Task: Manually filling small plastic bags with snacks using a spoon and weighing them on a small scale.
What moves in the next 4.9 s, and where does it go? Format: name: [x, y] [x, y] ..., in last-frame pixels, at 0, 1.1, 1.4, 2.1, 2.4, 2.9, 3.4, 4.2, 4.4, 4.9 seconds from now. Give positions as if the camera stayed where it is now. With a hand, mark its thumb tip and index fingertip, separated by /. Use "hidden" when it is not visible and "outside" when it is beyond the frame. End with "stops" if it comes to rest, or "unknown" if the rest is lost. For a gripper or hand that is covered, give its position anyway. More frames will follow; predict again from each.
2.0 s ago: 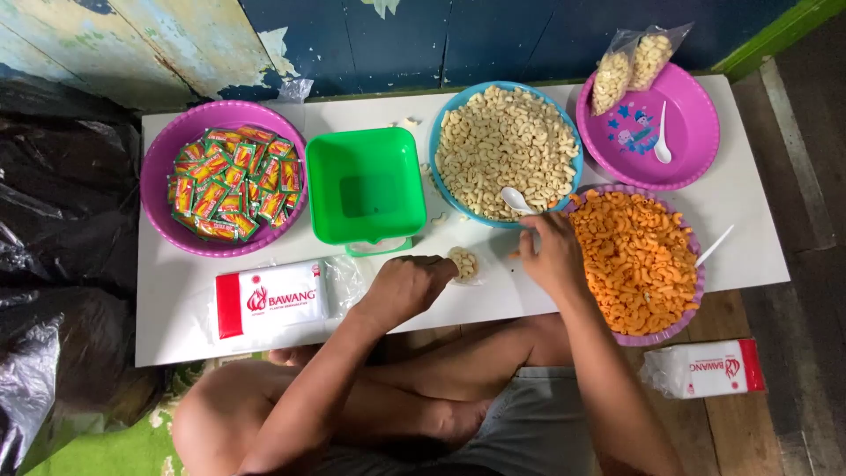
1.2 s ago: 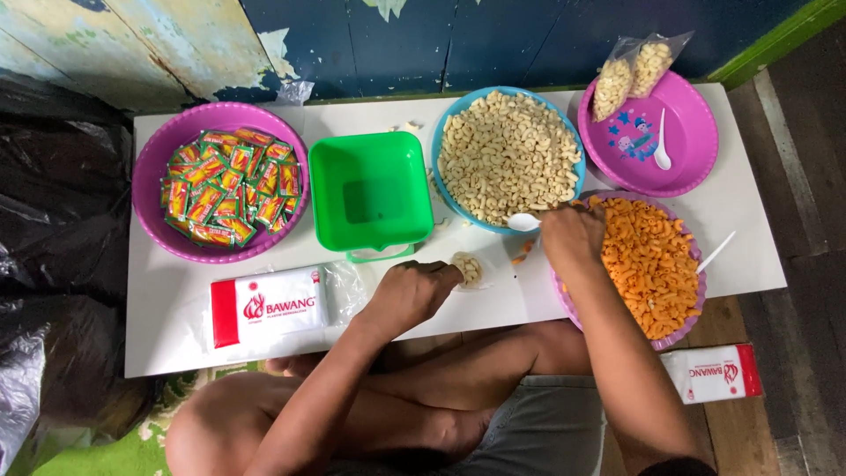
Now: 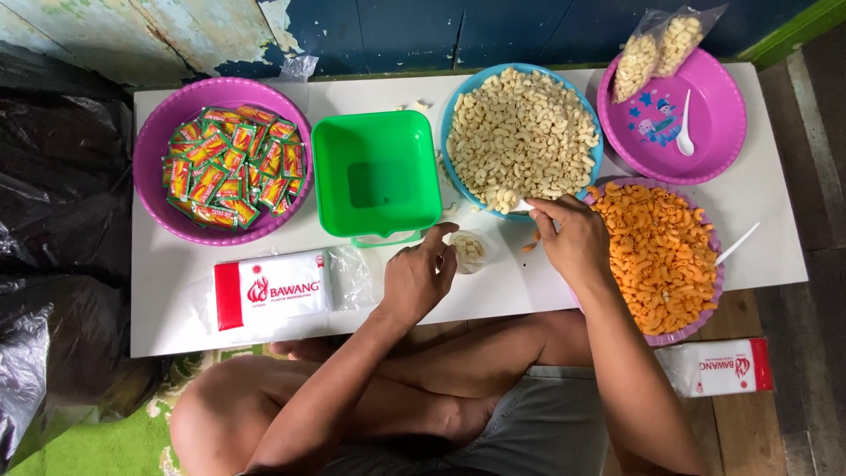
white plastic spoon: [521, 204] [520, 218] [549, 203] [521, 185] [530, 184] [524, 195] [491, 228] [520, 192] [526, 189] [532, 189]
left hand: [446, 255]/[454, 233] [449, 256]/[455, 230] [448, 256]/[447, 252] [448, 251]/[445, 244] [446, 252]/[444, 248] [449, 242]/[449, 245] stops
right hand: [533, 212]/[529, 204] [552, 229]/[535, 220] [573, 219]/[562, 210] [533, 192]/[526, 184] [544, 195]/[537, 186] [546, 206]/[534, 195] [527, 244]/[507, 231] [532, 196]/[525, 195] [543, 198]/[533, 194] [554, 196]/[541, 191]

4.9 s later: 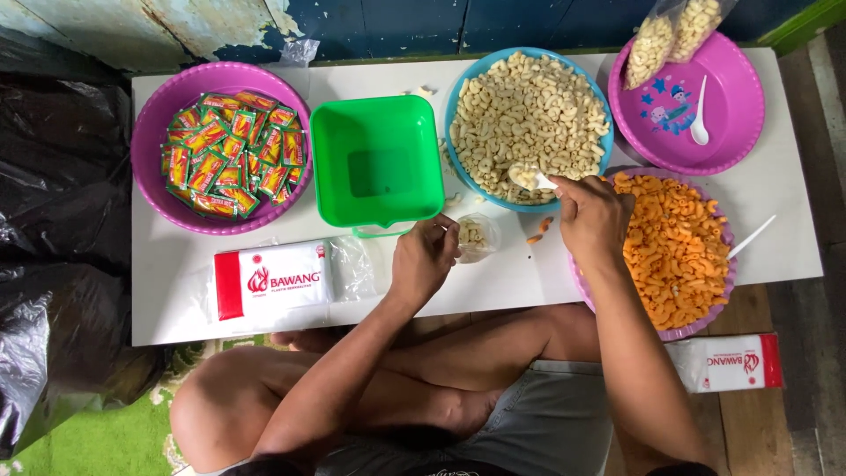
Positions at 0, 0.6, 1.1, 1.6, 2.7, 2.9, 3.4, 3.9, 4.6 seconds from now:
white plastic spoon: [539, 180] [486, 225] [540, 185] [559, 214] stops
small clear bag of pale snacks: [473, 235] [472, 238] [473, 235] [479, 276] [358, 174] [367, 164] [374, 144] [378, 134] [375, 133]
left hand: [455, 230]/[458, 237] [453, 227]/[457, 241] [450, 231]/[453, 231] [445, 265]/[458, 259] [334, 132]/[324, 126] [336, 136]/[346, 100] [336, 98]/[346, 101] [342, 87]/[345, 89] [250, 153]/[259, 149]
right hand: [562, 188]/[549, 183] [524, 231]/[497, 223] [552, 202]/[531, 186] [510, 274]/[516, 277] [399, 141]/[410, 140] [405, 132]/[398, 99] [404, 92]/[399, 97] [403, 86]/[399, 87] [470, 157]/[468, 159]

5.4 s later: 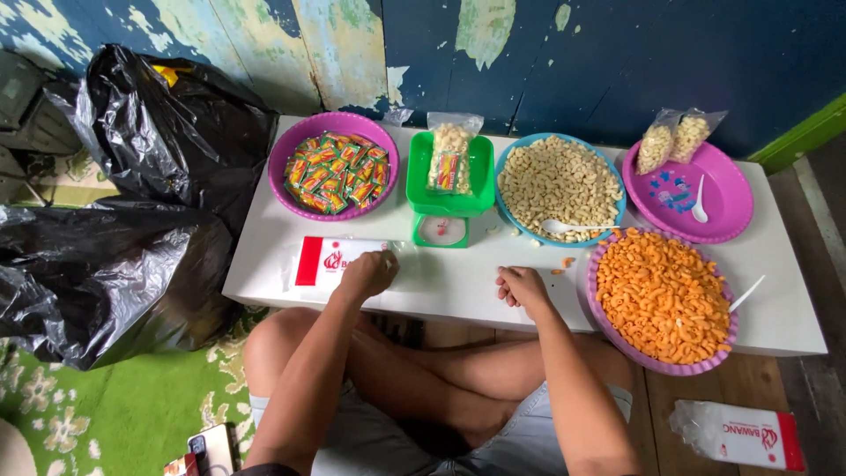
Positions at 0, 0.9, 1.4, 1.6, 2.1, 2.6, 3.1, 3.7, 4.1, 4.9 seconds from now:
small clear bag of pale snacks: [451, 155] [451, 155] [451, 155] [451, 155] [451, 155] [451, 155] [451, 155] [451, 155] [453, 157] [502, 204]
left hand: [390, 265]/[390, 265] [396, 276]/[398, 268] [396, 276]/[399, 268] [396, 275]/[399, 269] [397, 276]/[400, 268] [397, 276]/[399, 268] [398, 277]/[399, 269] [391, 150]/[391, 152] [433, 118]/[436, 114] [479, 170]/[477, 168]
right hand: [499, 270]/[497, 284] [499, 270]/[497, 284] [499, 270]/[496, 285] [500, 270]/[497, 284] [500, 270]/[497, 283] [500, 270]/[497, 283] [499, 270]/[497, 283] [529, 164]/[527, 176] [478, 122]/[481, 118] [547, 165]/[540, 171]

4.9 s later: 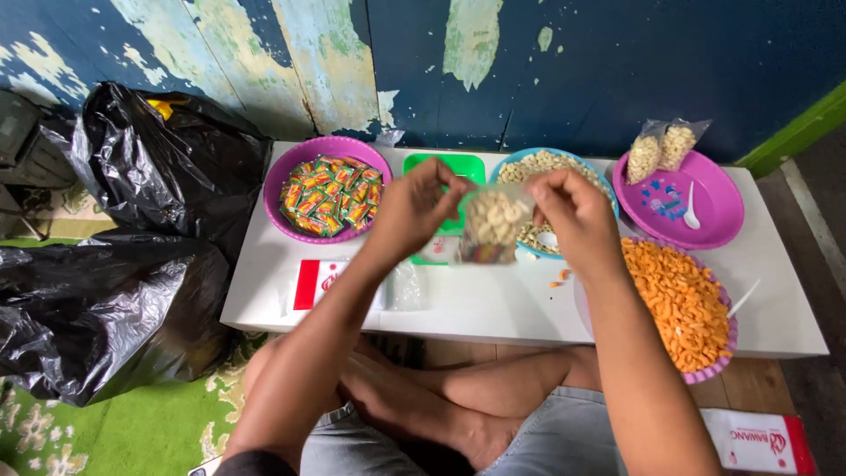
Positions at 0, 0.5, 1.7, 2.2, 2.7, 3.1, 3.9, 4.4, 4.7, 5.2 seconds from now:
small clear bag of pale snacks: [494, 223] [465, 290] [467, 287] [468, 298] [470, 293] [471, 294] [474, 292] [477, 286] [480, 290] [485, 290]
left hand: [469, 192]/[467, 191] [454, 282]/[453, 282] [464, 286]/[459, 287] [462, 284]/[462, 283] [465, 284]/[463, 283] [469, 287]/[465, 285] [468, 281]/[462, 284] [466, 277]/[465, 276] [467, 276]/[464, 276] [449, 271]/[451, 275]
right hand: [536, 185]/[529, 191] [478, 299]/[481, 285] [480, 288]/[479, 283] [474, 295]/[478, 286] [486, 286]/[486, 283] [471, 290]/[480, 278] [488, 284]/[488, 284] [499, 282]/[497, 282] [508, 280]/[506, 280] [509, 283]/[509, 282]

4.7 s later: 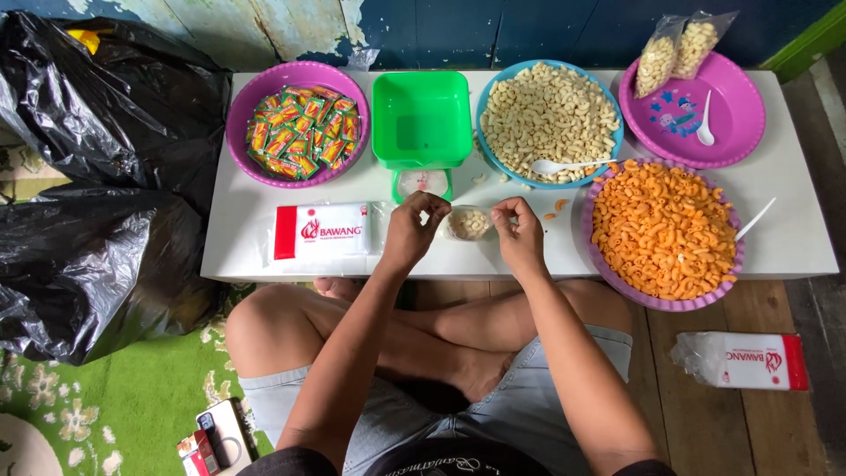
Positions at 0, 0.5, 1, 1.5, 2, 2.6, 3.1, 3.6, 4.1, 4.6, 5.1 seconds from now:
small clear bag of pale snacks: [468, 223] [474, 223] [472, 218] [470, 221] [469, 219] [471, 228] [503, 225] [709, 115] [750, 56] [731, 79] [740, 77]
left hand: [451, 209]/[448, 209] [433, 205]/[435, 209] [455, 213]/[458, 207] [462, 215]/[462, 215] [457, 213]/[460, 210] [457, 215]/[459, 214] [496, 214]/[495, 212] [713, 85]/[709, 87] [746, 17]/[752, 31] [711, 53]/[727, 56] [714, 53]/[741, 46]
right hand: [497, 210]/[495, 210] [498, 214]/[498, 213] [491, 216]/[493, 213] [484, 215]/[485, 210] [480, 223]/[482, 209] [479, 221]/[483, 212] [517, 214]/[519, 215] [746, 102]/[744, 94] [787, 54]/[777, 53] [778, 74]/[764, 68] [784, 70]/[775, 67]

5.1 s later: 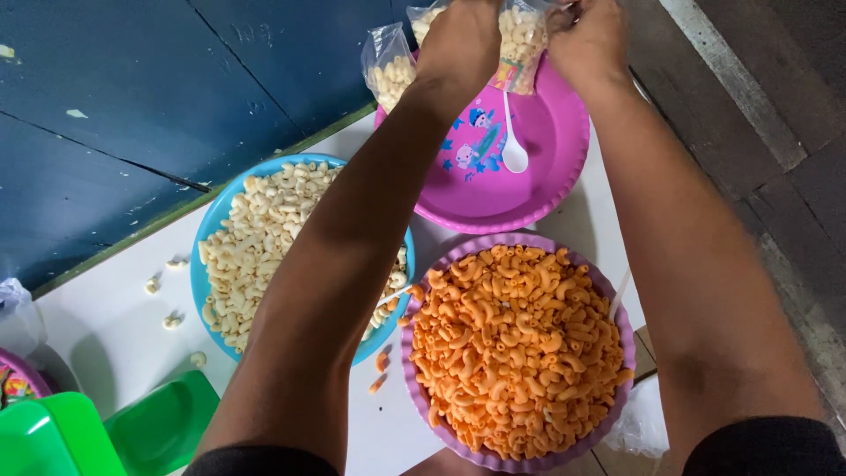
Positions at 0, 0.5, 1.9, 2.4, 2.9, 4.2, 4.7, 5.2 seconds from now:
white plastic spoon: [510, 139] [510, 139] [513, 249] [506, 254] [519, 275] stops
left hand: [466, 36]/[496, 9] [400, 92]/[409, 94] outside outside outside outside outside outside
right hand: [569, 15]/[556, 14] [532, 112]/[529, 117] [541, 273]/[533, 260] [566, 280]/[542, 257] [315, 446]/[311, 448] [304, 436]/[332, 433] [307, 434]/[334, 431] outside

